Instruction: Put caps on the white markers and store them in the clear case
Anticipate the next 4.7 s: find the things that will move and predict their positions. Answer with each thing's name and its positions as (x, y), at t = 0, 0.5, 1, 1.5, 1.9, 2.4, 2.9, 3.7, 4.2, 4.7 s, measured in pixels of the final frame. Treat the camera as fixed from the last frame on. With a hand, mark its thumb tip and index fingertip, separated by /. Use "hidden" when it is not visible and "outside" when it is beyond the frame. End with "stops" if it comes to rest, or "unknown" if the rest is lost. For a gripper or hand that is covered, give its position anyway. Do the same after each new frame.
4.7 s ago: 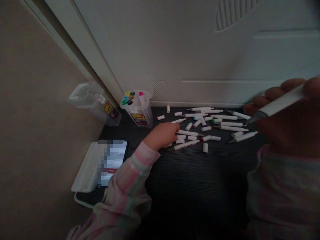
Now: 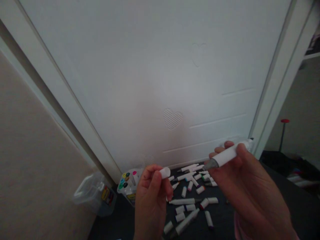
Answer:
white dual-tip marker: (228, 155) (202, 151) (195, 154) (200, 152) (196, 154) (197, 156) (197, 158) (199, 163) stops
white marker cap with green end: (165, 173) (164, 167) (165, 163) (168, 163) (169, 163) (174, 166) (175, 168) (177, 171) stops
left hand: (160, 173)/(161, 172) (162, 162)/(163, 163) (165, 163)/(163, 159) (170, 164)/(165, 159) (171, 165)/(165, 159) (176, 169)/(171, 164) (175, 170)/(171, 166) (177, 173)/(175, 169) (178, 174)/(176, 169) (179, 174)/(177, 170)
right hand: (238, 146)/(232, 145) (209, 142)/(207, 141) (200, 145)/(199, 146) (204, 145)/(205, 146) (200, 147)/(201, 147) (198, 151)/(199, 153) (196, 151)/(196, 155) (197, 151)/(195, 164) stops

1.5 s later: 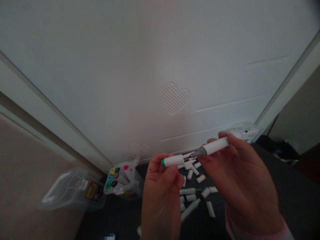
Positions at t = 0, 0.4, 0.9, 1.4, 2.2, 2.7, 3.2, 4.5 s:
white dual-tip marker: (219, 145) (214, 147) (219, 152) (221, 155) (222, 164) stops
white marker cap with green end: (173, 161) (174, 161) (182, 166) (182, 168) (185, 172) stops
left hand: (177, 165)/(167, 155) (178, 165)/(167, 155) (186, 171)/(177, 163) (184, 172)/(175, 164) (185, 176)/(182, 169) (188, 177)/(185, 171) (189, 178)/(187, 173) (189, 177)/(188, 172)
right hand: (226, 134)/(228, 137) (222, 138)/(223, 138) (222, 145)/(224, 148) (219, 146)/(219, 152) (218, 145)/(216, 164) (219, 142)/(216, 162) (219, 142)/(217, 162) (217, 143)/(215, 161)

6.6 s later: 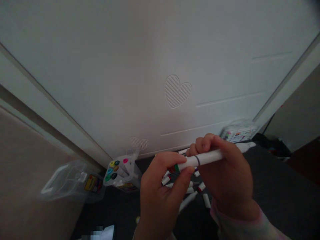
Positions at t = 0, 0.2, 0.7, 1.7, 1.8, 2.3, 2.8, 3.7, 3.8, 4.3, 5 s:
white dual-tip marker: (219, 154) (219, 154) (218, 155) (215, 154) (215, 154) (215, 155) (215, 155) (214, 155) (214, 155) (213, 155) (209, 157)
white marker cap with green end: (186, 163) (185, 164) (186, 164) (183, 163) (183, 163) (183, 163) (182, 163) (183, 163) (182, 163) (182, 163) (178, 168)
right hand: (214, 137)/(212, 153) (212, 137)/(210, 152) (211, 137)/(208, 153) (208, 138)/(206, 154) (208, 138)/(206, 153) (208, 138)/(205, 154) (207, 139)/(206, 154) (207, 138)/(205, 154) (207, 138)/(205, 153) (206, 139)/(205, 154) (201, 141)/(199, 157)

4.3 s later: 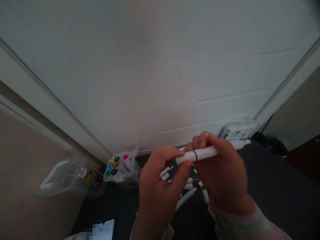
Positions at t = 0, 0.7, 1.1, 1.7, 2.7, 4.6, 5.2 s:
white dual-tip marker: (216, 151) (211, 153) (207, 159) (207, 160) (207, 175) hidden (208, 153)
white marker cap with green end: (184, 159) (180, 163) (177, 170) (180, 173) (199, 178) hidden (199, 173)
left hand: (184, 164)/(184, 156) (184, 165)/(186, 159) (190, 165)/(194, 163) (165, 156)/(177, 157) (190, 170)/(201, 164) unknown
right hand: (209, 134)/(207, 150) (204, 137)/(201, 152) (201, 142)/(199, 158) (201, 142)/(198, 161) (227, 130)/(228, 140) unknown

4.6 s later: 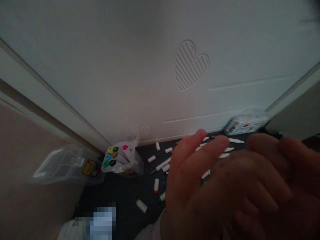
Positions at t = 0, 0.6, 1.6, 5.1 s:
white dual-tip marker: hidden (224, 148) (230, 124) hidden
white marker cap with green end: hidden (212, 170) (189, 149) (158, 174)
white marker cap with green end: (163, 196) hidden hidden (191, 191)

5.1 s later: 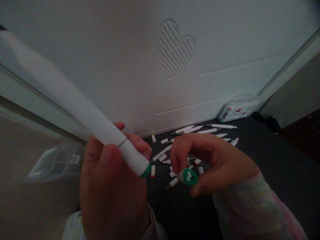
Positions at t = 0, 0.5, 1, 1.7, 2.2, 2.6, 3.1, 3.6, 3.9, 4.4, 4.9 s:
white dual-tip marker: hidden (146, 127) (154, 125) (142, 126) (170, 135) (173, 137) (169, 137) (175, 141) (174, 144) (171, 148) (168, 154)
white marker cap with green end: (135, 159) (180, 154) (182, 149) hidden hidden hidden hidden hidden hidden hidden hidden
white marker cap with green end: (187, 177) (208, 165) (205, 158) (202, 122) (224, 102) (214, 107) (204, 116) (208, 134) hidden hidden hidden
left hand: (112, 142)/(121, 128) (162, 132)/(170, 126) (165, 130)/(178, 128) (162, 138)/(160, 136) (171, 138)/(173, 142) (171, 141)/(174, 140) (168, 139)/(171, 139) (171, 141)/(169, 147) (171, 145)/(172, 147) (170, 152)/(166, 141) (150, 138)/(156, 149)
right hand: (190, 200)/(185, 173) (218, 182)/(195, 157) (207, 181)/(205, 148) (199, 118)/(200, 113) (237, 91)/(238, 95) (223, 98)/(231, 95) (197, 117)/(210, 111) (240, 101)/(218, 115) (182, 126)/(183, 133) (174, 151)/(175, 151) (174, 155)/(175, 156)

